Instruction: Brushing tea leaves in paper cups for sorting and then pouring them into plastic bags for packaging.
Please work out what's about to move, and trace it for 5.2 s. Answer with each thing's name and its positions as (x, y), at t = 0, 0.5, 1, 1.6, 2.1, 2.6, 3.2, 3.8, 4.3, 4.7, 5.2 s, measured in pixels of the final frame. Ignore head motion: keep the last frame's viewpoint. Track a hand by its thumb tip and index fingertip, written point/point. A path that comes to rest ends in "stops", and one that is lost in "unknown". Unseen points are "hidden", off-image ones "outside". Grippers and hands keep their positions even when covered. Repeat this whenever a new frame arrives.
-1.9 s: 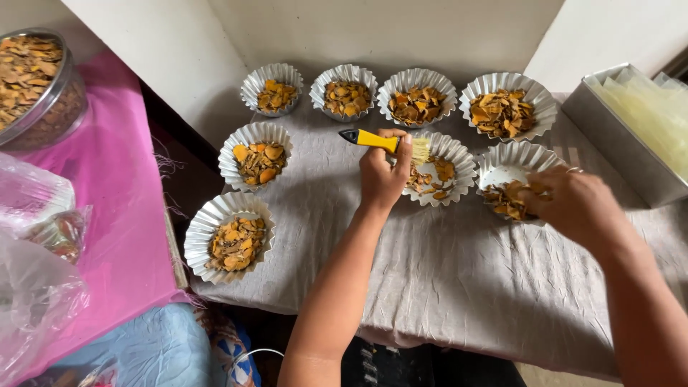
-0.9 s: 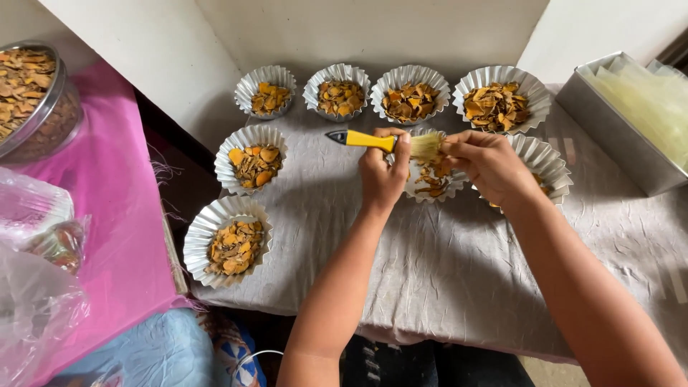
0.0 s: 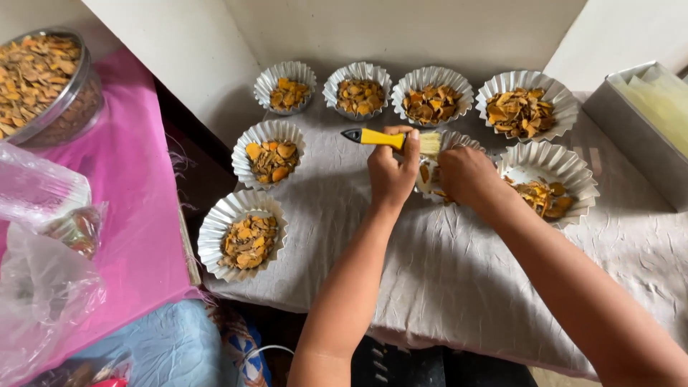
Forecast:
yellow-handled brush: (392, 140) (405, 143) (397, 141) (394, 138) (407, 143) (404, 142) (398, 138) (400, 138) (389, 137) stops
pinch of dried orange slices: (439, 174) (465, 143) (519, 182) hidden hidden hidden hidden hidden hidden hidden hidden
pinch of dried orange slices: hidden hidden hidden (444, 175) (492, 149) hidden hidden hidden hidden hidden hidden
pinch of dried orange slices: hidden hidden hidden hidden hidden (458, 189) (450, 180) (479, 148) (564, 149) hidden hidden
pinch of dried orange slices: hidden hidden hidden hidden hidden hidden hidden (444, 173) (444, 173) (444, 173) (425, 175)
left hand: (415, 133)/(414, 133) (427, 139)/(427, 138) (421, 138)/(420, 137) (417, 133)/(415, 132) (428, 141)/(427, 139) (428, 139)/(425, 138) (422, 136)/(419, 135) (433, 138)/(431, 137) (418, 132)/(419, 132) (418, 132)/(417, 132) (410, 130)/(410, 132)
right hand: (444, 175)/(447, 175) (472, 140)/(466, 139) (520, 175)/(519, 161) (441, 177)/(448, 176) (500, 145)/(493, 141) (532, 164)/(532, 163) (447, 176)/(449, 173) (479, 143)/(479, 136) (567, 151)/(564, 140) (458, 183)/(459, 157) (433, 180)/(431, 176)

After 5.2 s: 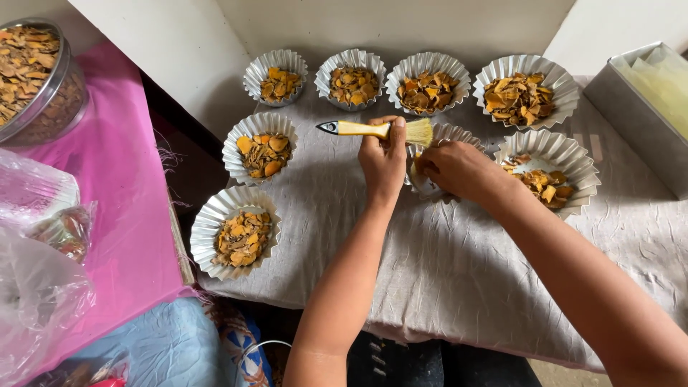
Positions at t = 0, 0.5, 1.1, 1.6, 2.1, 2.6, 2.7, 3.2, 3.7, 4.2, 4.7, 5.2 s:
yellow-handled brush: (376, 130) (397, 135) (387, 131) (380, 130) (370, 130) (370, 130) (370, 130) (377, 131) stops
pinch of dried orange slices: (418, 168) (465, 142) hidden hidden hidden hidden hidden hidden hidden hidden hidden hidden
pinch of dried orange slices: hidden hidden (424, 159) (426, 159) (430, 166) (426, 164) (429, 162) (456, 142) (527, 180) hidden hidden hidden
left hand: (401, 122)/(401, 124) (423, 130)/(423, 132) (412, 128)/(412, 128) (405, 125)/(405, 127) (395, 123)/(396, 125) (395, 122)/(395, 124) (395, 121)/(395, 124) (408, 125)/(409, 127) (407, 124)/(407, 126) (405, 123)/(404, 126) (403, 123)/(402, 126) (399, 121)/(399, 124)
right hand: (426, 173)/(425, 168) (465, 137)/(464, 133) (520, 156)/(514, 148) (440, 167)/(440, 166) (436, 184)/(434, 170) (430, 168)/(444, 169) (428, 165)/(441, 162) (464, 137)/(463, 143) (542, 170)/(543, 169) (462, 160)/(457, 153) (435, 169)/(440, 169) (430, 168)/(427, 165)

